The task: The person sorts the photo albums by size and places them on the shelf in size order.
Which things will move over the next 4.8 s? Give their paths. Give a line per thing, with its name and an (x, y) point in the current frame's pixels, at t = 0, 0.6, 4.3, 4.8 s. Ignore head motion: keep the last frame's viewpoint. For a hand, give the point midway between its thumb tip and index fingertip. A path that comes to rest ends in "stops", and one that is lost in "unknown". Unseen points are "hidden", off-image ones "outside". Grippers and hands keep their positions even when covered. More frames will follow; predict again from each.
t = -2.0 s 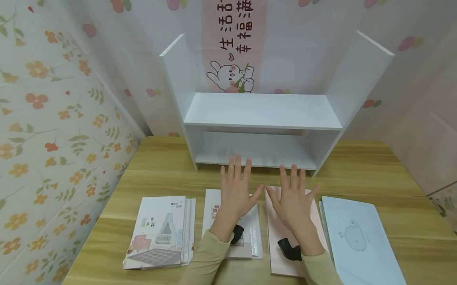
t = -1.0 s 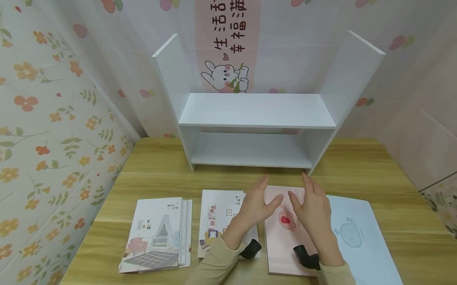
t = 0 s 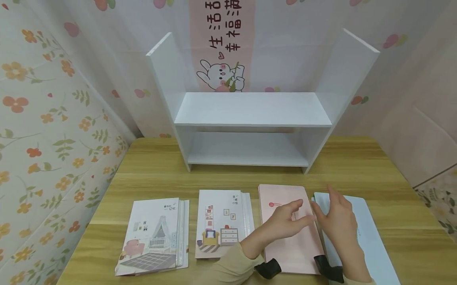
light blue whale album stack: (361, 236) (361, 236) (360, 229) (339, 221)
left hand: (311, 210) (328, 221) (324, 224) (305, 218)
right hand: (325, 197) (342, 209) unknown

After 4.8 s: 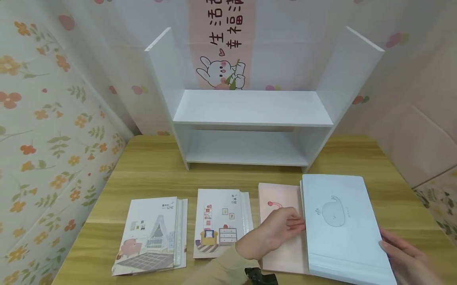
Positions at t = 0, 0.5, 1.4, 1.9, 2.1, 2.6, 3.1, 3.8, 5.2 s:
light blue whale album stack: (341, 223) (319, 215) (276, 199) (261, 197) (255, 197) (247, 191) (242, 182) (240, 174) (221, 131)
left hand: (305, 218) (284, 210) (247, 206) (233, 202) (228, 202) (218, 196) (211, 188) (204, 181) (185, 137)

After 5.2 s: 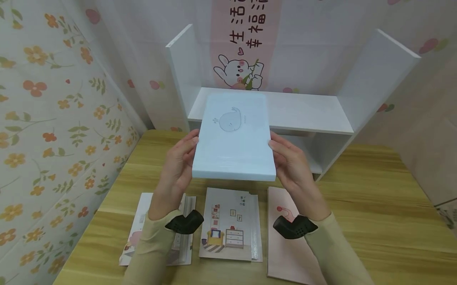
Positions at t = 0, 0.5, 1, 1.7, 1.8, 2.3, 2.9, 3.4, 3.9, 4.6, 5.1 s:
light blue whale album stack: (236, 131) (227, 123) (224, 118) (221, 116) (222, 115) (223, 111) (223, 107) stops
left hand: (200, 135) (194, 124) (190, 123) (189, 125) (190, 126) (192, 128) (193, 126) (192, 129) (204, 148) (231, 176) (248, 191)
right hand: (271, 138) (262, 127) (257, 124) (252, 135) (251, 136) (252, 134) (251, 131) (251, 133) (259, 147) (270, 175) (280, 193)

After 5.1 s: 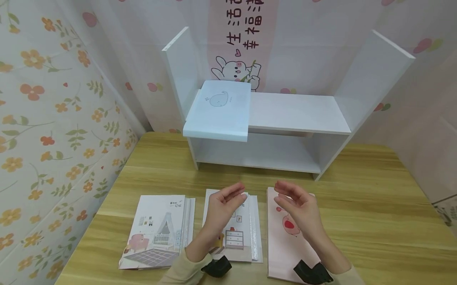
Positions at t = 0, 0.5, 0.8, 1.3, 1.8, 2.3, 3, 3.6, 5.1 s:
pink elephant album stack: (296, 233) (296, 233) (296, 233) (296, 233) (294, 229) (297, 229) (299, 225) (309, 215) (336, 189)
left hand: (247, 192) (263, 209) (267, 221) (275, 236) (272, 233) (272, 232) (272, 226) (272, 218) (276, 190)
right hand: (279, 192) (291, 209) (304, 219) (325, 235) (329, 240) (333, 243) (331, 245) (341, 240) (371, 212)

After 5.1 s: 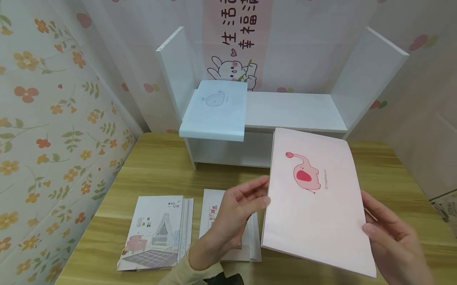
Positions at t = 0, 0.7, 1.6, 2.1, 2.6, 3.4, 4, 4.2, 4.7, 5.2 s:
pink elephant album stack: (314, 192) (310, 164) (304, 143) (300, 131) (300, 123) (302, 114) stops
left hand: (273, 190) (269, 164) (270, 148) (271, 147) (274, 145) (278, 138) (278, 137) (277, 140) (268, 153) (263, 162)
right hand: (366, 210) (359, 176) (348, 149) (342, 152) (342, 147) (343, 138) (343, 136) (343, 139) (335, 155) (321, 172)

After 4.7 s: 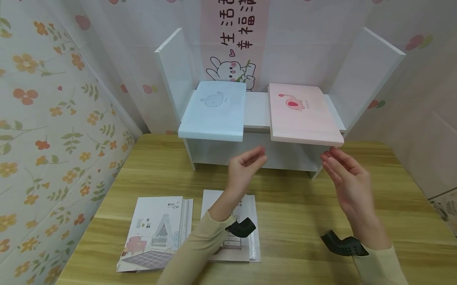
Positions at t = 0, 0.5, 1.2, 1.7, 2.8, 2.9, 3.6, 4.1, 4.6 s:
small white album stack with yellow armchair and dresser picture: (233, 227) (233, 227) (233, 227) (233, 227) (233, 227) (233, 227) (233, 227) (227, 218) (226, 217)
left hand: (267, 153) (263, 162) (254, 176) (248, 183) (215, 200) (213, 201) (204, 212) (205, 223) (206, 223)
right hand: (334, 154) (320, 171) (298, 188) (281, 200) (264, 216) stops

